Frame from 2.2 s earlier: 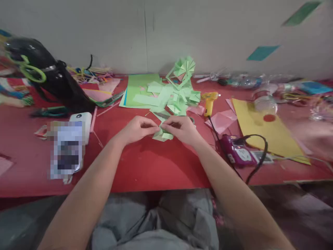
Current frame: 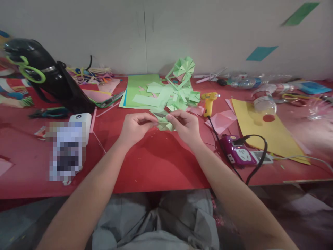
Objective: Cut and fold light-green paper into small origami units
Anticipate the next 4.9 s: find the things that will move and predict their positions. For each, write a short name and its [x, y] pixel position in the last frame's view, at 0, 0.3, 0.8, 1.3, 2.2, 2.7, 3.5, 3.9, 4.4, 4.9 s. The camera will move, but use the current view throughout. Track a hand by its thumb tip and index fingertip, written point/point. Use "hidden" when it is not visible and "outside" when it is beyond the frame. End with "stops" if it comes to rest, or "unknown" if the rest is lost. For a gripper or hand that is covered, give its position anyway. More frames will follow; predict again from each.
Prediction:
small light-green origami unit: [164, 124] [163, 123] [162, 126] [161, 126] [159, 118] [159, 119] [160, 119] [160, 120] [159, 120] [160, 123]
left hand: [160, 123]/[158, 122] [157, 122]/[155, 121] [159, 125]/[156, 118] [158, 123]/[156, 124] [157, 119]/[152, 112] [157, 121]/[155, 115] [156, 120]/[154, 116] [156, 120]/[154, 116] [157, 120]/[157, 115] [159, 121]/[161, 120]
right hand: [167, 115]/[167, 120] [165, 120]/[167, 114] [162, 122]/[165, 122] [162, 122]/[165, 116] [161, 124]/[169, 119] [163, 119]/[167, 119] [165, 117]/[166, 116] [164, 118]/[166, 116] [161, 122]/[163, 122] [161, 123]/[161, 122]

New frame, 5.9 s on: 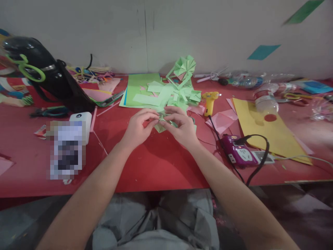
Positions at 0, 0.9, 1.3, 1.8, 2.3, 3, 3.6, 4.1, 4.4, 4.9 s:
small light-green origami unit: [161, 124] [160, 125] [161, 122] [161, 120] [159, 121] [163, 133] [162, 138] [163, 141] [162, 139] [163, 127]
left hand: [159, 120]/[160, 121] [158, 121]/[159, 123] [157, 120]/[158, 121] [156, 118]/[156, 120] [157, 116]/[156, 120] [158, 130]/[155, 135] [160, 133]/[158, 137] [159, 135]/[157, 137] [158, 137]/[154, 140] [158, 122]/[156, 124]
right hand: [161, 123]/[162, 121] [161, 123]/[161, 120] [163, 121]/[164, 122] [163, 121]/[165, 122] [163, 122]/[164, 123] [164, 125]/[161, 124] [160, 132]/[161, 133] [159, 132]/[161, 135] [160, 131]/[161, 134] [165, 118]/[165, 122]

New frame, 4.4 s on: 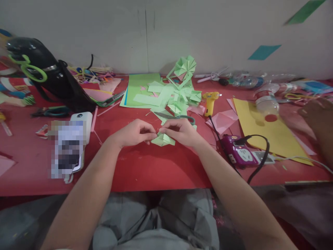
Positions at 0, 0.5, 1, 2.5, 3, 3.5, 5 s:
small light-green origami unit: [163, 139] [164, 127] [161, 127] [158, 130] [170, 119] [177, 107] [177, 107]
left hand: [158, 137]/[154, 140] [158, 122]/[157, 124] [156, 121]/[154, 126] [162, 120]/[159, 125] [148, 108]/[147, 110] [123, 103]/[123, 101] [129, 86]/[125, 80]
right hand: [160, 131]/[162, 134] [166, 118]/[166, 121] [163, 121]/[164, 125] [159, 126]/[161, 126] [177, 106]/[175, 107] [161, 123]/[159, 125] [161, 125]/[160, 130]

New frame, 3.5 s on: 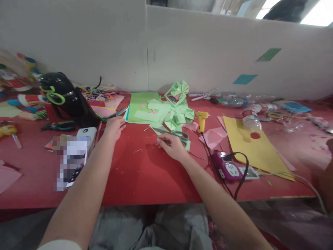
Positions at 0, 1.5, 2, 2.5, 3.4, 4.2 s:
light-green paper sheet: hidden hidden hidden [139, 109] [150, 122] [155, 119]
left hand: [125, 119]/[125, 117] [131, 105]/[128, 100] [137, 111]/[136, 105] [136, 109]/[139, 103] unknown
right hand: [158, 140]/[157, 141] [157, 142]/[157, 146] [157, 142]/[156, 147] [156, 143]/[156, 148] [173, 127]/[173, 121] [179, 125]/[179, 124]

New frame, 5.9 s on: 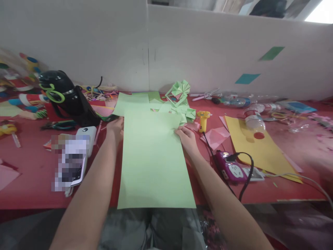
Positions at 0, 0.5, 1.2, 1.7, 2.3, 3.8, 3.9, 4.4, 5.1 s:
light-green paper sheet: [155, 156] [152, 148] [153, 135] [163, 129] [157, 130] [163, 149] stops
right hand: [175, 131]/[176, 131] [176, 129]/[180, 130] [178, 127]/[182, 128] [184, 125]/[187, 124] [177, 132]/[175, 127] [164, 137]/[167, 127] stops

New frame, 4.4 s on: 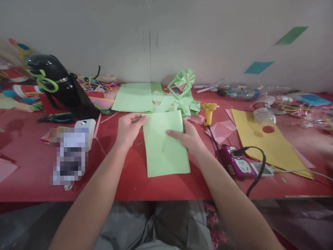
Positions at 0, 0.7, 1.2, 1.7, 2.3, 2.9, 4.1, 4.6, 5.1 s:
light-green paper sheet: [166, 144] [166, 143] [166, 144] [159, 144] [159, 147] [160, 148] [165, 157] [168, 188] [145, 149]
left hand: [149, 115]/[147, 116] [149, 115]/[147, 115] [149, 115]/[147, 116] [143, 116]/[142, 115] [146, 118]/[145, 117] [149, 118]/[148, 118] [150, 125]/[148, 121] [164, 138]/[162, 141] [134, 118]/[134, 121]
right hand: [167, 130]/[170, 121] [167, 130]/[171, 121] [167, 130]/[171, 121] [175, 122]/[178, 125] [177, 120]/[178, 124] [180, 118]/[180, 120] [173, 124]/[174, 130] [157, 143]/[165, 149] [165, 138]/[168, 144]

